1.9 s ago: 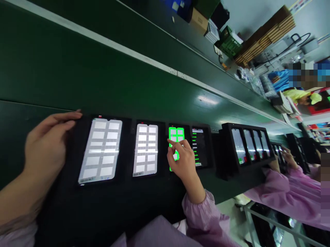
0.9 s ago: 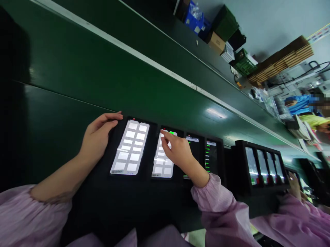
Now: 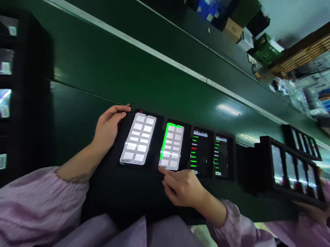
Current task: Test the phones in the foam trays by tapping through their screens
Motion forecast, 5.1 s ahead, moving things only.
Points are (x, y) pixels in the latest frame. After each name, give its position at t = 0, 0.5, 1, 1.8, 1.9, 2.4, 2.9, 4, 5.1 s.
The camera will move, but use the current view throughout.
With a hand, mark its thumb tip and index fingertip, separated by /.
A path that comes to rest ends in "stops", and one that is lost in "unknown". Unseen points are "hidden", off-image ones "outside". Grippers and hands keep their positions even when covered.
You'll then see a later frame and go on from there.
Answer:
right hand: (165, 180)/(163, 185) (180, 179)/(177, 186) (183, 174)/(179, 180) (184, 139)/(180, 132) (184, 137)/(180, 129) (176, 136)/(173, 129) (176, 145)/(170, 140) (175, 170)/(173, 176) (179, 166)/(175, 170)

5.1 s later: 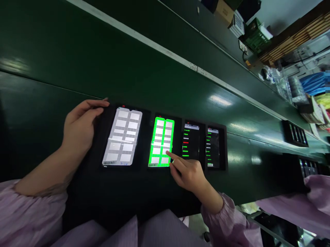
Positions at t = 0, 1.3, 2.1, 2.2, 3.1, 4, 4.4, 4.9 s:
left hand: (106, 109)/(106, 105) (104, 109)/(106, 104) (104, 109)/(106, 104) (104, 109)/(107, 104) (104, 109)/(108, 104) (104, 112)/(108, 113) (104, 112)/(109, 115) (99, 111)/(108, 113)
right hand: (170, 162)/(167, 166) (173, 145)/(168, 143) (160, 143)/(155, 140) (162, 141)/(157, 136) (177, 135)/(175, 142) (164, 126)/(160, 132) (137, 123)/(136, 117) (117, 119)/(120, 120)

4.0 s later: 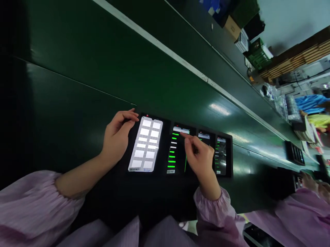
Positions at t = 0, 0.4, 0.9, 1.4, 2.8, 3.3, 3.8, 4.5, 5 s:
right hand: (186, 138)/(180, 142) (159, 131)/(156, 124) (141, 126)/(141, 126) (134, 166)/(138, 164) (157, 178)/(157, 183) (160, 150)/(157, 150) (161, 128)/(158, 124) (158, 161)/(156, 163) (161, 129)/(158, 122)

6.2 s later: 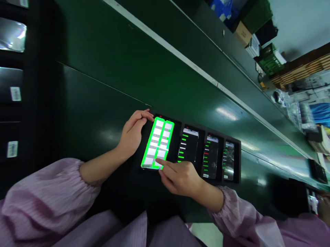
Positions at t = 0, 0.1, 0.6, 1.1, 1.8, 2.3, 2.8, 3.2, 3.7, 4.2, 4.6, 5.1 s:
right hand: (160, 171)/(159, 173) (160, 170)/(158, 171) (162, 170)/(160, 173) (161, 168)/(160, 170) (160, 160)/(160, 162) (158, 157)/(159, 161) (153, 150)/(153, 151) (175, 151)/(175, 160) (159, 146)/(158, 147) (155, 135)/(154, 132) (175, 139)/(172, 141) (165, 149)/(164, 153)

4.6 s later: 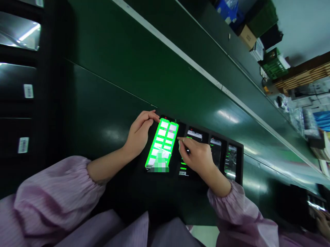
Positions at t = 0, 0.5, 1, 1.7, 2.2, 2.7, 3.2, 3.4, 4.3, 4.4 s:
left hand: (151, 119)/(158, 122) (151, 119)/(158, 122) (151, 119)/(157, 123) (155, 121)/(155, 114) (157, 143)/(154, 113) (155, 156)/(158, 119) (152, 160)/(156, 120) (153, 159)/(156, 120) (163, 140)/(153, 109) (162, 133)/(152, 107)
right hand: (180, 141)/(176, 143) (170, 151)/(168, 154) (171, 177)/(173, 185) (205, 161)/(201, 167) (202, 167)/(197, 165) (201, 168)/(193, 166) (197, 172)/(189, 170) (196, 172)/(189, 169) (187, 169)/(181, 167) (182, 166)/(175, 163)

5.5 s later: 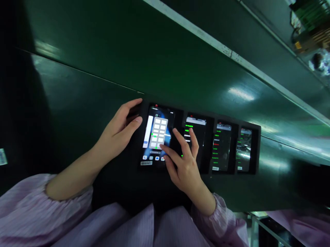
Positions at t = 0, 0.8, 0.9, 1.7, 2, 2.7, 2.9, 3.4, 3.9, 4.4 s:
left hand: (142, 116)/(140, 99) (141, 117)/(140, 100) (141, 116)/(139, 99) (141, 117)/(140, 100) (141, 117)/(141, 100) (149, 133)/(138, 98) (148, 153)/(145, 110) (147, 153)/(145, 111) (148, 144)/(145, 107) (149, 150)/(147, 110)
right hand: (168, 154)/(161, 145) (160, 159)/(155, 146) (167, 156)/(162, 147) (161, 154)/(156, 143) (161, 151)/(159, 137) (174, 154)/(163, 154) (171, 159)/(163, 163) (169, 159)/(161, 160) (170, 161)/(161, 157) (174, 159)/(163, 158)

